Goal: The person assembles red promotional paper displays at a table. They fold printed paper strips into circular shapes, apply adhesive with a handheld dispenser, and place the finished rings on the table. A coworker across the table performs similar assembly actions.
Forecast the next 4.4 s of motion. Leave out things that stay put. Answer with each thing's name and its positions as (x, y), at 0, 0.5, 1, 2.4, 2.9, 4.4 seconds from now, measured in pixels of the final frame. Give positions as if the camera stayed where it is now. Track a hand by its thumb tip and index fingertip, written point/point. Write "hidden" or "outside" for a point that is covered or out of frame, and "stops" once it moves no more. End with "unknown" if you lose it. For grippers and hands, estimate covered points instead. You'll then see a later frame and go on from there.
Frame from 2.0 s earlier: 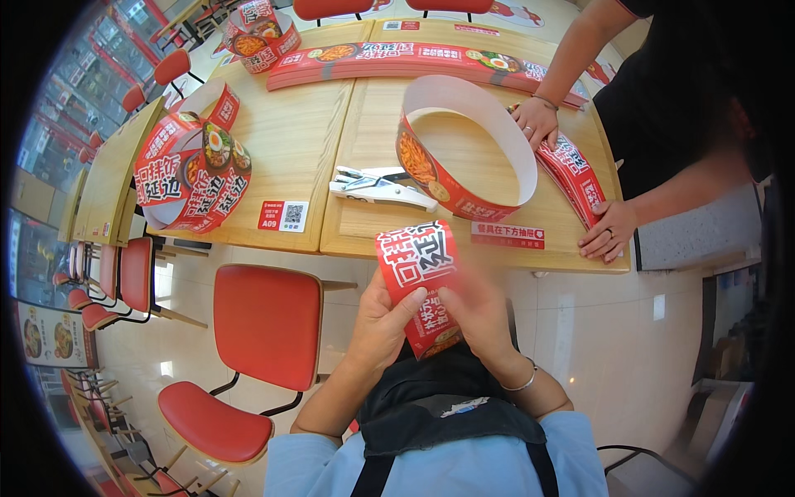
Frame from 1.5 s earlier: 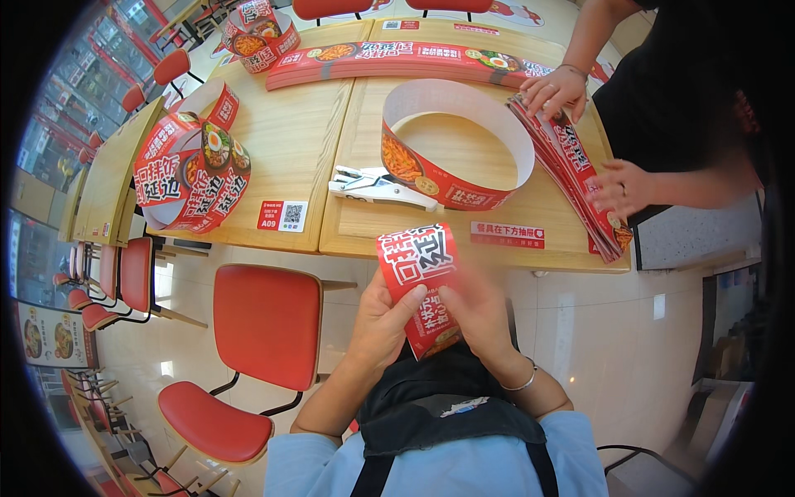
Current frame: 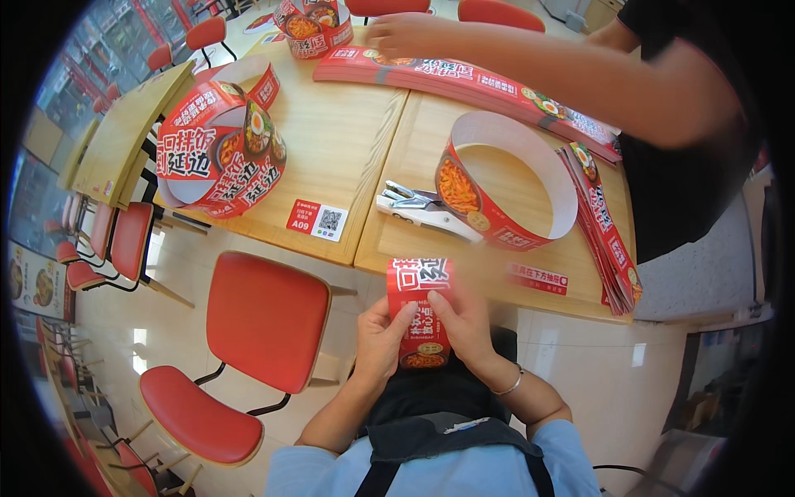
red printed paper strip ring: (420, 306) (420, 307) (416, 307) (382, 299) (381, 297) (395, 306)
white plier stapler: (426, 210) (426, 210) (426, 210) (454, 333) (448, 337) (437, 342)
right hand: (433, 293)/(428, 279) (431, 291)/(426, 278) (423, 296)/(425, 280) (461, 355)/(462, 311) (457, 359)/(459, 314) (449, 355)/(450, 318)

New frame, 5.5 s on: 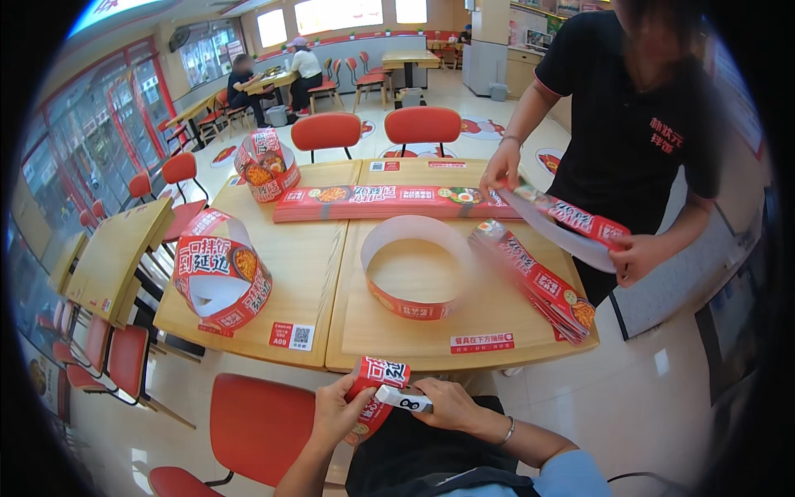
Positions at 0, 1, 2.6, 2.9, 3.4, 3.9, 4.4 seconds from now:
red printed paper strip ring: (374, 393) (276, 362) (213, 272) stops
white plier stapler: (404, 400) (368, 365) (337, 320) stops
red printed paper strip: (397, 195) (397, 195) (356, 197) (370, 192) (386, 187) (243, 238) (212, 328)
left hand: (371, 390)/(368, 381) (271, 368)/(267, 353) (393, 317)/(398, 300) (394, 318)/(391, 297) (384, 308)/(373, 287) (213, 250)/(211, 235) (105, 340)/(110, 331)
right hand: (413, 409)/(414, 387) (385, 384)/(387, 352) (374, 210)/(375, 189) (374, 208)/(374, 183) (370, 199)/(366, 179) (332, 241)/(308, 212) (440, 184)/(436, 189)

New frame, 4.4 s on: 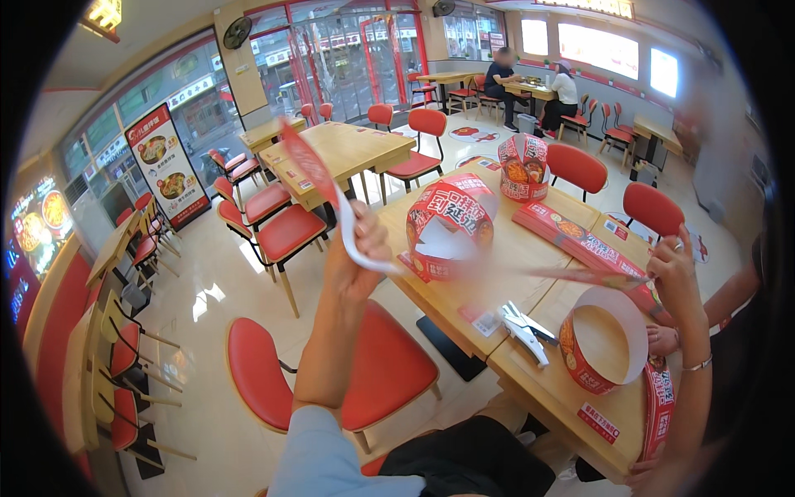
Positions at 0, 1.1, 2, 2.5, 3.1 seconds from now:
red printed paper strip: (478, 271) (564, 425) (555, 427) (570, 419) (573, 401)
left hand: (344, 213)/(356, 210) (499, 408)/(512, 398) (538, 430)/(545, 418) (546, 396)/(558, 394) (556, 362)/(568, 365)
right hand: (658, 271)/(655, 274) (562, 436)/(565, 424) (597, 411)/(617, 401) (551, 429)/(560, 419) (550, 436)/(551, 432)

